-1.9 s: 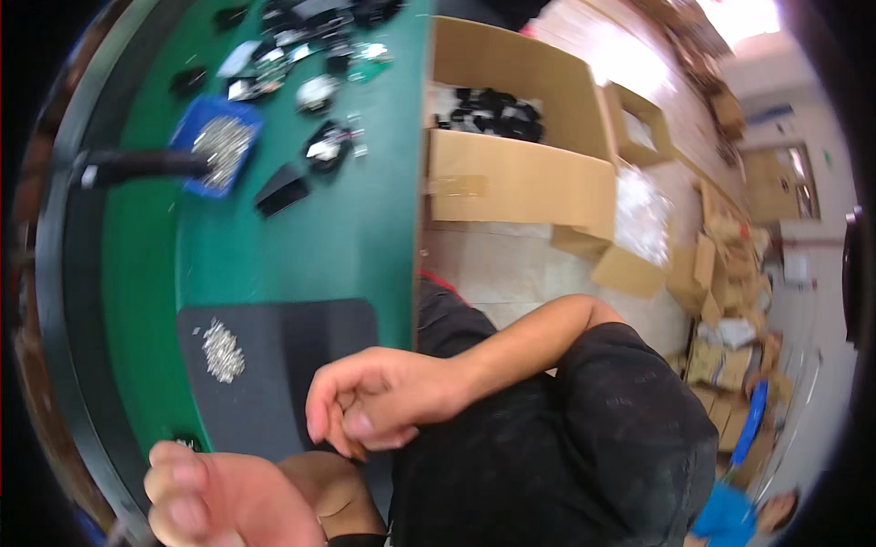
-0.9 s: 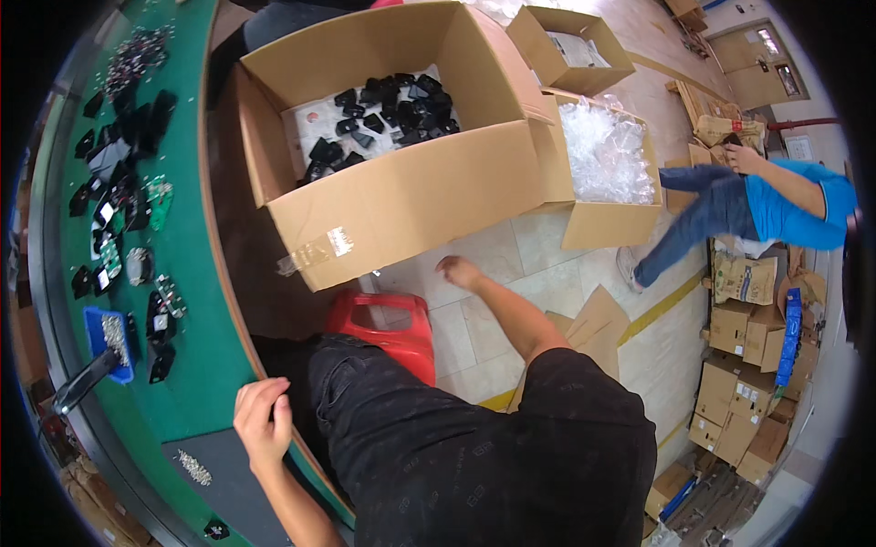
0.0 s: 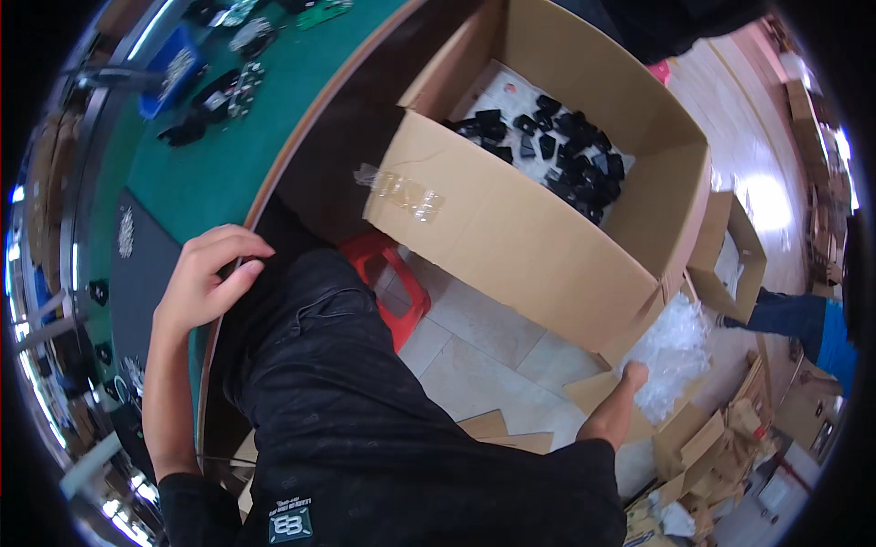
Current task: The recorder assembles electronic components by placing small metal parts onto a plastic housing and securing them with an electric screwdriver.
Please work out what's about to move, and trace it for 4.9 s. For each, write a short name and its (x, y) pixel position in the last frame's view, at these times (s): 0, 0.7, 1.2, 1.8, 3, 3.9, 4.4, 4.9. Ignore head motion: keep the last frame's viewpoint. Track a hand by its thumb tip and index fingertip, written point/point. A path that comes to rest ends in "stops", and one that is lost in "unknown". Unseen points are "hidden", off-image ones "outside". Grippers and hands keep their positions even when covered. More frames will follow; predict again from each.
small clear plastic bag: hidden (324, 284) (321, 293) (299, 303) (224, 320) hidden hidden hidden
left hand: (253, 267)/(261, 254) (311, 336)/(308, 306) (311, 310)/(307, 313) (311, 304)/(310, 307) (243, 350)/(193, 291) (204, 315)/(221, 298) (206, 284)/(218, 270) (268, 308)/(275, 300)
right hand: (633, 362)/(631, 367) (324, 334)/(320, 325) (312, 350)/(296, 330) (299, 293)/(285, 278) (230, 323)/(210, 297) (193, 292)/(183, 288) (196, 269)/(193, 267) (199, 269)/(196, 270)

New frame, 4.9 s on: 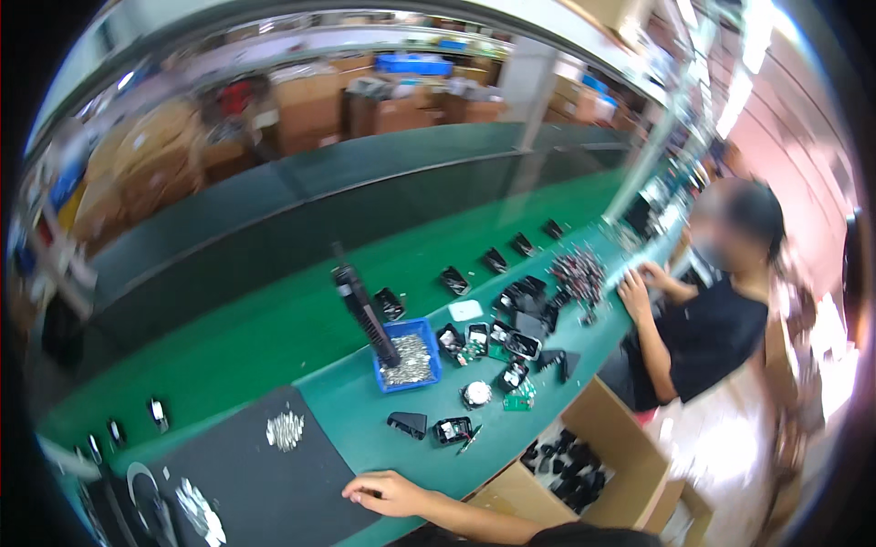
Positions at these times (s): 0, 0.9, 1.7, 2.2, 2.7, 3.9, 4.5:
left hand: (316, 508)/(318, 502) (279, 448)/(277, 442) (289, 448)/(288, 440) (242, 508)/(244, 500) (328, 449)/(330, 441) (387, 475)/(392, 469) (366, 466)/(372, 459)
right hand: (353, 498)/(345, 495) (363, 480)/(359, 477) (358, 458)/(352, 455) (347, 474)/(340, 464) (347, 513)/(348, 485) (398, 511)/(398, 487) (377, 489)/(380, 482)

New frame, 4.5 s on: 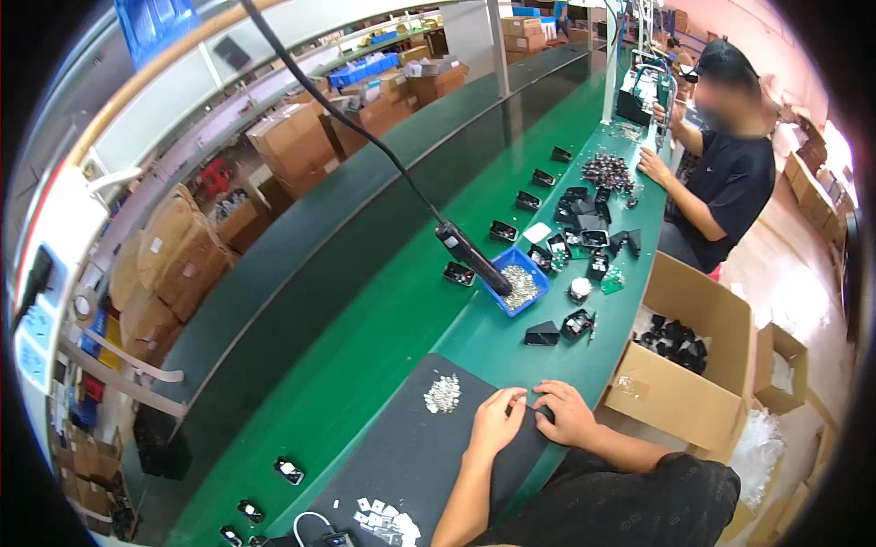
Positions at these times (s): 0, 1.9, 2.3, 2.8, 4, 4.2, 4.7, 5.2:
left hand: (522, 398)/(523, 391) (534, 397)/(532, 385) (534, 403)/(532, 390) (537, 397)/(535, 385) (556, 385)/(552, 380) stops
right hand: (538, 416)/(538, 407) (555, 406)/(554, 399) (557, 413)/(551, 401) (562, 405)/(556, 393) (565, 391)/(563, 379) (568, 385)/(565, 370) (564, 390)/(558, 376) (566, 392)/(559, 374)

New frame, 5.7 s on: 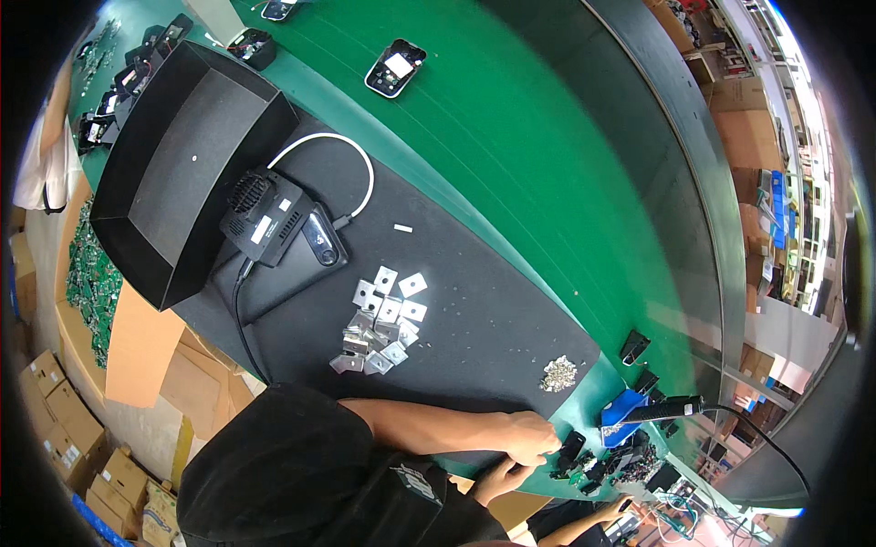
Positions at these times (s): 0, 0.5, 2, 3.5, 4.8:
pile of small silver screws: (558, 373) (558, 373) (536, 343) hidden (517, 363)
pile of square metal plates: (381, 321) (381, 321) (383, 288) (445, 320) (423, 337)
left hand: (538, 462)/(539, 453) (529, 461)/(532, 450) (381, 305)/(392, 241) (432, 339)/(456, 316) (410, 362)/(435, 349)
right hand: (518, 453)/(530, 446) (505, 452)/(530, 446) (521, 323)/(566, 308) (525, 337)/(538, 322) (507, 372)/(524, 355)

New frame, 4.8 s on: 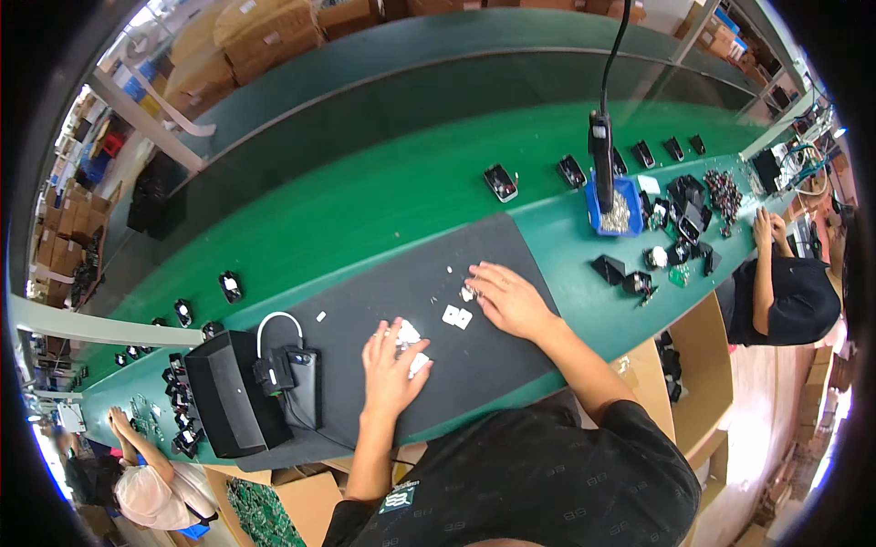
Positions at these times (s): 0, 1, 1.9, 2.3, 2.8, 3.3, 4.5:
pile of square metal plates: (409, 346) (417, 323) (418, 299) (414, 305) (414, 302) (416, 303) (413, 310)
left hand: (427, 366)/(424, 344) (428, 345)/(419, 332) (458, 319)/(435, 283) (449, 324)/(433, 288) (449, 318)/(429, 282) (446, 319)/(424, 284) (390, 263)/(384, 263)
right hand: (483, 302)/(472, 283) (484, 295)/(473, 284) (449, 284)/(443, 273) (460, 289)/(456, 276) (445, 280)/(444, 276) (423, 265)/(418, 252) (530, 235)/(531, 230)

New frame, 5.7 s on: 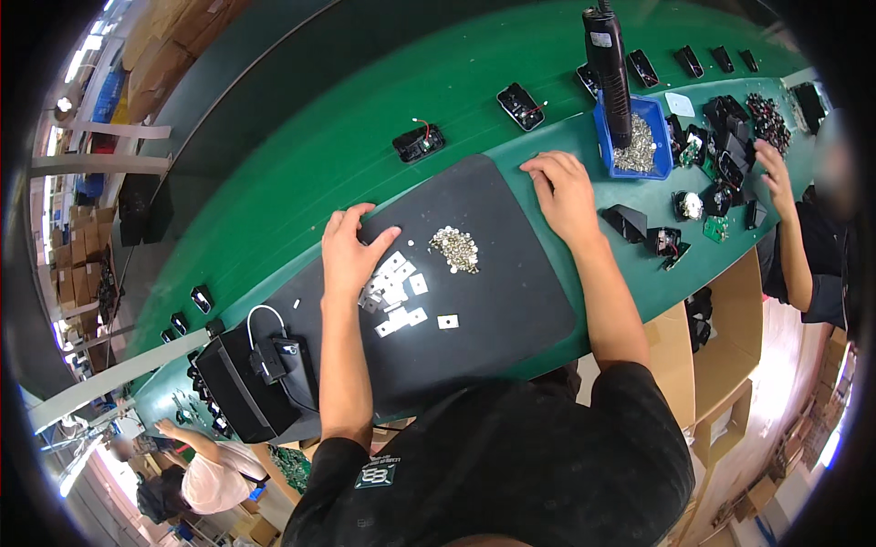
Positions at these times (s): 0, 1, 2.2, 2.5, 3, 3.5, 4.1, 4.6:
black electric screwdriver: (610, 75) (727, 129) (728, 189) (731, 219) (716, 166) (711, 172) (716, 161) (733, 174)
black plastic housing with red wire: (419, 142) (478, 280) (472, 299) stops
square metal plate with hole: (448, 321) (448, 321) hidden hidden (450, 323) (449, 324) (470, 304) (474, 297)
left hand: (393, 233)/(370, 209) (458, 295)/(486, 267) (483, 331)/(463, 275) (472, 326)/(461, 277) (442, 345)/(439, 322) (445, 334)/(440, 321) (466, 311)/(460, 303) (465, 298)/(460, 281)
right hand: (535, 174)/(530, 167) (705, 101)/(726, 76) (723, 153)/(744, 148) (727, 180)/(751, 178) (698, 130)/(713, 132) (716, 148)/(733, 127) (744, 143)/(749, 146) (765, 150)/(761, 156)

